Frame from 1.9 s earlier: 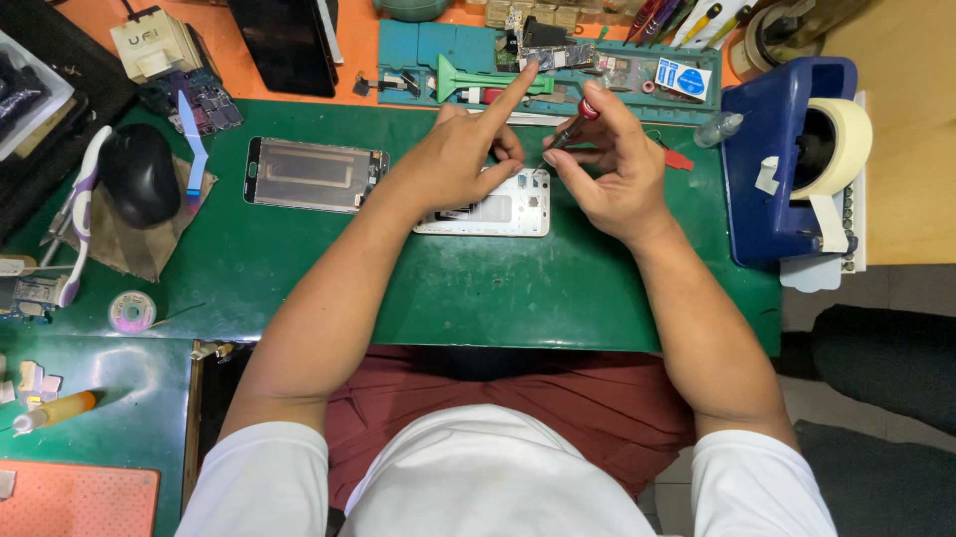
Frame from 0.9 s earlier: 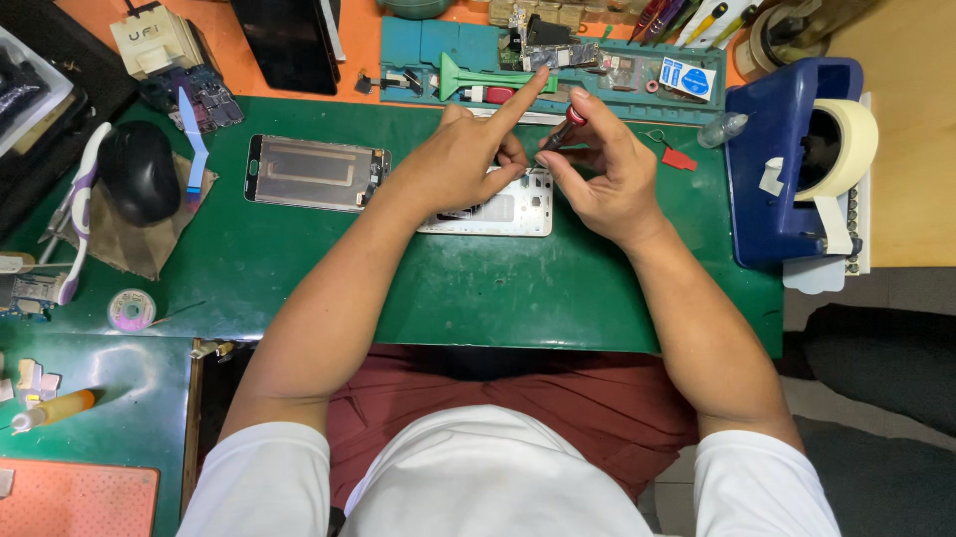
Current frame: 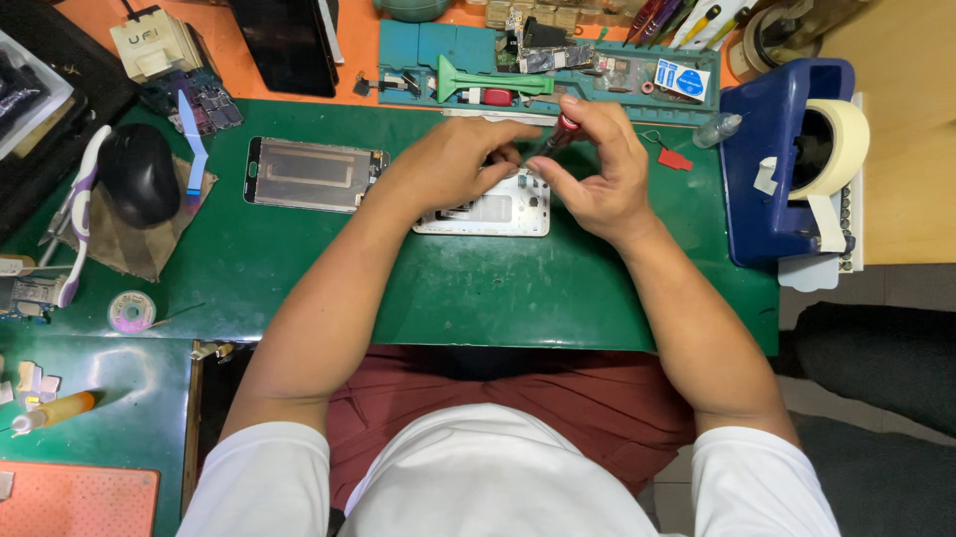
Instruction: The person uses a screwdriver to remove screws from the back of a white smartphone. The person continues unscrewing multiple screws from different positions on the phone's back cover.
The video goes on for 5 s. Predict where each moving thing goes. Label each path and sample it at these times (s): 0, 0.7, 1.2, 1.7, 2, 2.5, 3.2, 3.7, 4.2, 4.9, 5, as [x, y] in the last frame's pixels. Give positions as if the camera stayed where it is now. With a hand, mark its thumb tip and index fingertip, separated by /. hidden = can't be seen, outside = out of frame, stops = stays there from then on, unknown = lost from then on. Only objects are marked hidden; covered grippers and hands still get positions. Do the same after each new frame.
white smartphone body: [481, 203] [482, 204] [481, 203] [483, 202] [481, 202] [482, 201] [482, 203] [507, 235] [503, 227] stops
red-handled precision screwdriver: [556, 140] [547, 144] [558, 137] [577, 133] [577, 132] [574, 136] [588, 130] [580, 133] [567, 130] [554, 132] [551, 131]
left hand: [511, 167]/[538, 136] [503, 167]/[520, 168] [505, 168]/[521, 167] [528, 201]/[539, 167] [529, 203]/[540, 167] [529, 202]/[539, 168] [527, 246]/[531, 169] [543, 202]/[492, 148] [529, 212]/[500, 161] [529, 214]/[507, 158] [529, 212]/[507, 157]
right hand: [532, 158]/[566, 104] [527, 163]/[557, 107] [539, 155]/[575, 98] [561, 145]/[596, 89] [559, 144]/[597, 87] [551, 148]/[591, 94] [571, 140]/[613, 86] [558, 145]/[601, 89] [549, 140]/[594, 90] [538, 141]/[571, 99] [546, 147]/[560, 92]

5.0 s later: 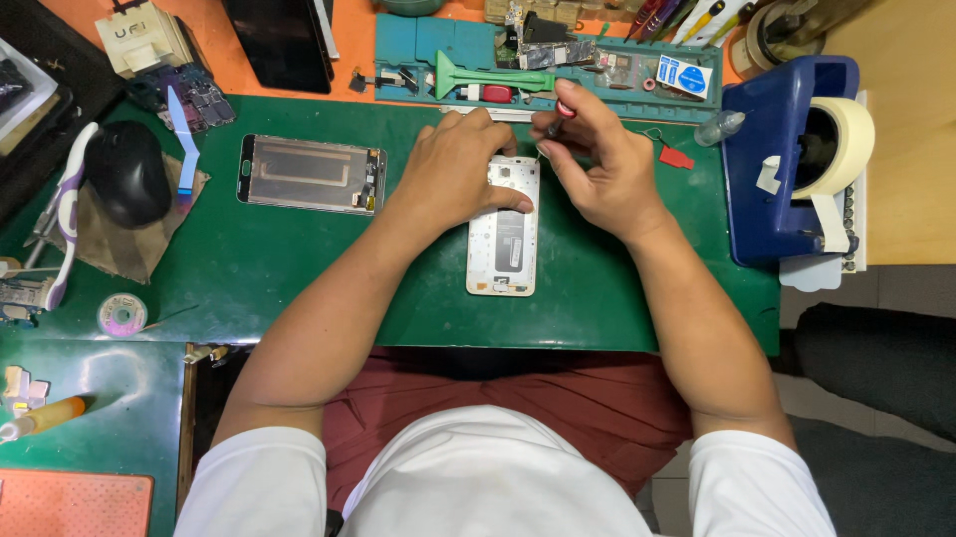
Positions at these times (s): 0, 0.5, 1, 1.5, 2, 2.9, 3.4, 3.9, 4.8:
left hand: [529, 212]/[506, 155] [531, 213]/[506, 157] [530, 212]/[505, 156] [529, 213]/[506, 158] [529, 213]/[506, 157] [529, 212]/[506, 155] [529, 212]/[506, 157] [530, 210]/[523, 153] [539, 154]/[552, 61]
right hand: [547, 146]/[562, 90] [551, 131]/[584, 75] [551, 135]/[575, 76] [547, 139]/[570, 84] [553, 137]/[574, 84] [560, 143]/[584, 83] [539, 152]/[577, 91] [542, 144]/[577, 89] [564, 133]/[575, 89]

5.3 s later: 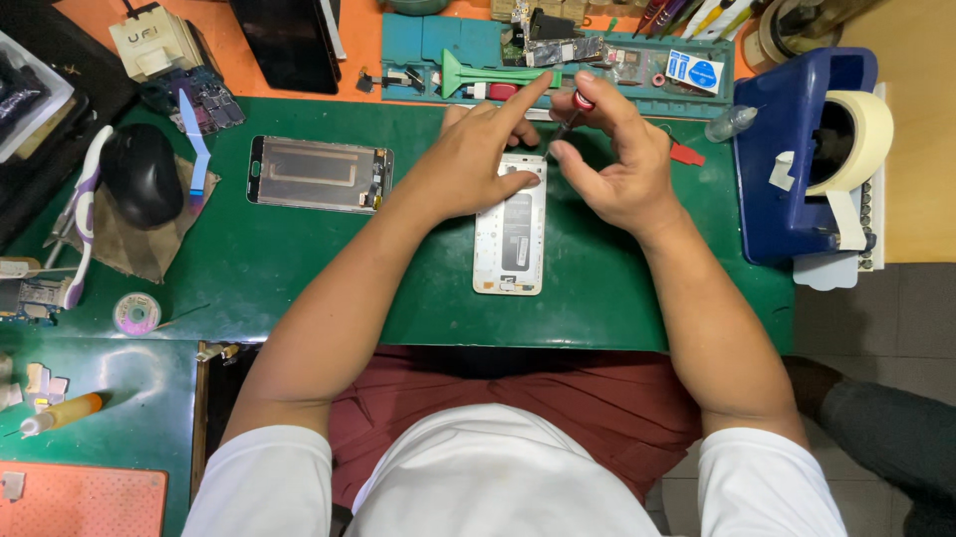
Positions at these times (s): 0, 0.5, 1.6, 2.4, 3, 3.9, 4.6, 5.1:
red-handled precision screwdriver: [566, 127] [576, 127] [565, 150] [565, 144] stops
left hand: [535, 185]/[549, 78] [536, 186]/[552, 90] [531, 182]/[552, 124] [533, 181]/[554, 133] [532, 182]/[557, 130] [526, 175]/[553, 116] stops
right hand: [558, 144]/[583, 81] [567, 143]/[597, 78] [553, 160]/[571, 109] [543, 169]/[570, 105] [565, 151]/[579, 103] [565, 156]/[573, 101] [560, 149]/[580, 99] [570, 154]/[578, 107]

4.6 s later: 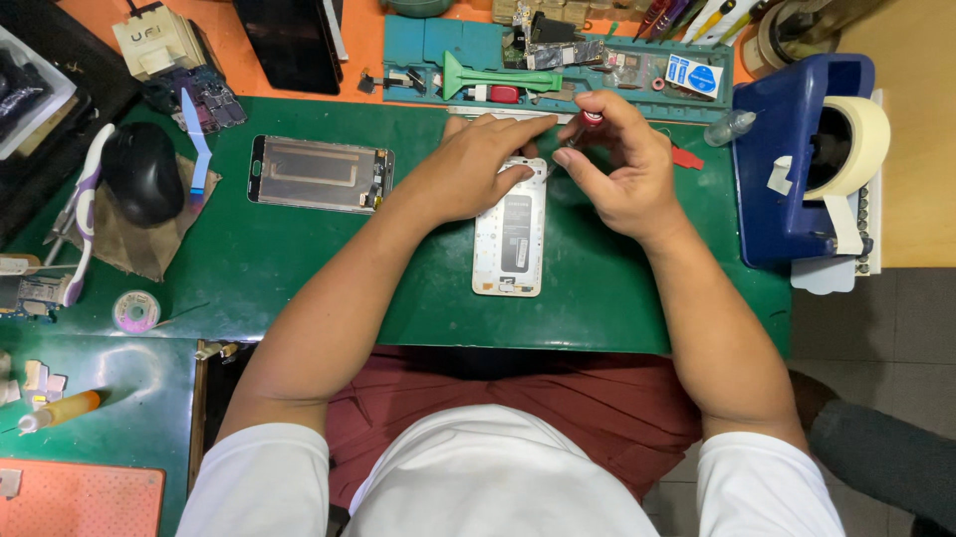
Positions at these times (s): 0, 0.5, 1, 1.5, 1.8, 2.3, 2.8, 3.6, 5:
white smartphone body: [509, 227] [509, 226] [508, 227] [510, 228] [509, 227] [508, 226] [525, 215] [564, 207] [536, 207]
red-handled precision screwdriver: [572, 140] [570, 145] [569, 152] [571, 148] [563, 146] [589, 139] [574, 138] [557, 139] [541, 140]
left hand: [529, 177]/[553, 122] [528, 176]/[554, 120] [528, 175]/[557, 120] [526, 175]/[553, 128] [528, 170]/[551, 135] [540, 241]/[557, 186] [549, 200]/[501, 139] [527, 258]/[501, 169] [514, 220]/[507, 171]
right hand: [561, 151]/[581, 102] [571, 156]/[579, 110] [551, 171]/[577, 117] [558, 155]/[581, 108] [557, 160]/[577, 104] [577, 155]/[607, 97] [556, 155]/[595, 96] [537, 155]/[574, 103] [535, 153]/[546, 98]

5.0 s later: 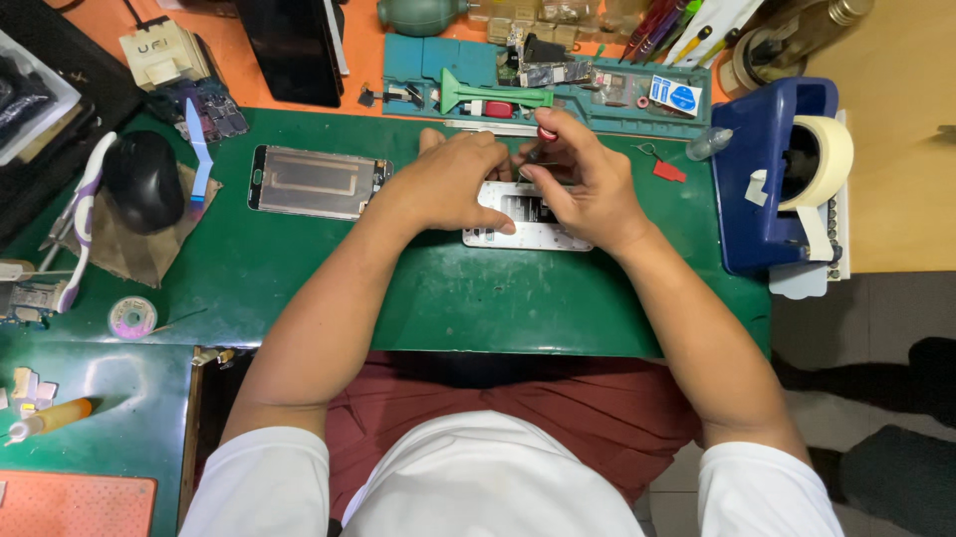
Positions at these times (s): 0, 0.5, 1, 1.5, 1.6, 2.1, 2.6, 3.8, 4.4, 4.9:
left hand: [507, 229]/[500, 182] [521, 173]/[541, 135] [533, 180]/[543, 125] [535, 182]/[538, 81] [534, 184]/[540, 82] [537, 192]/[529, 72] [530, 190]/[533, 78] [500, 178]/[531, 79] [498, 186]/[538, 96] [498, 184]/[537, 97]
right hand: [528, 164]/[539, 114] [540, 156]/[543, 116] [533, 160]/[544, 120] [524, 160]/[539, 124] [529, 160]/[542, 122] [522, 166]/[539, 126] [540, 164]/[547, 120] [527, 169]/[551, 118] [537, 158]/[565, 107] [530, 163]/[552, 115]

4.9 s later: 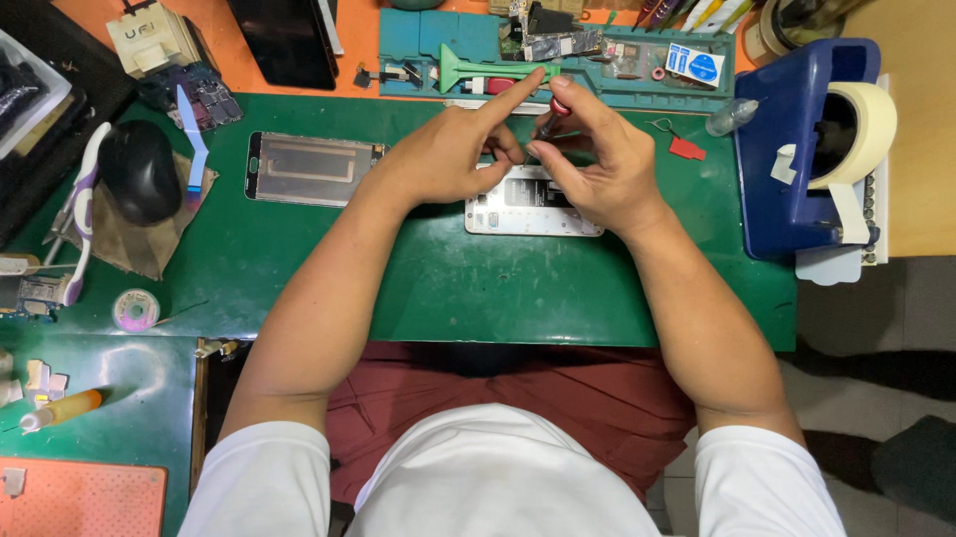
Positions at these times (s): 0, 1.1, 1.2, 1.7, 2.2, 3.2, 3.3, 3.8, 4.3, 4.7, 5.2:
red-handled precision screwdriver: [545, 127] [540, 133] [538, 136] [547, 131] [551, 132] [564, 124] stops
left hand: [502, 166]/[542, 70] [502, 167]/[542, 73] [505, 168]/[543, 72] [500, 169]/[545, 76] [502, 170]/[548, 78] [505, 245]/[524, 160] [505, 247]/[524, 160] [504, 250]/[523, 162] [509, 246]/[523, 161] [533, 143]/[556, 107] [540, 143]/[557, 99]
right hand: [535, 143]/[557, 89] [539, 150]/[550, 90] [537, 155]/[550, 94] [534, 138]/[556, 96] [550, 136]/[563, 91] [550, 130]/[573, 88] [549, 128]/[571, 86] [545, 129]/[570, 88] [533, 127]/[556, 90] [549, 133]/[559, 96] [550, 128]/[567, 85]

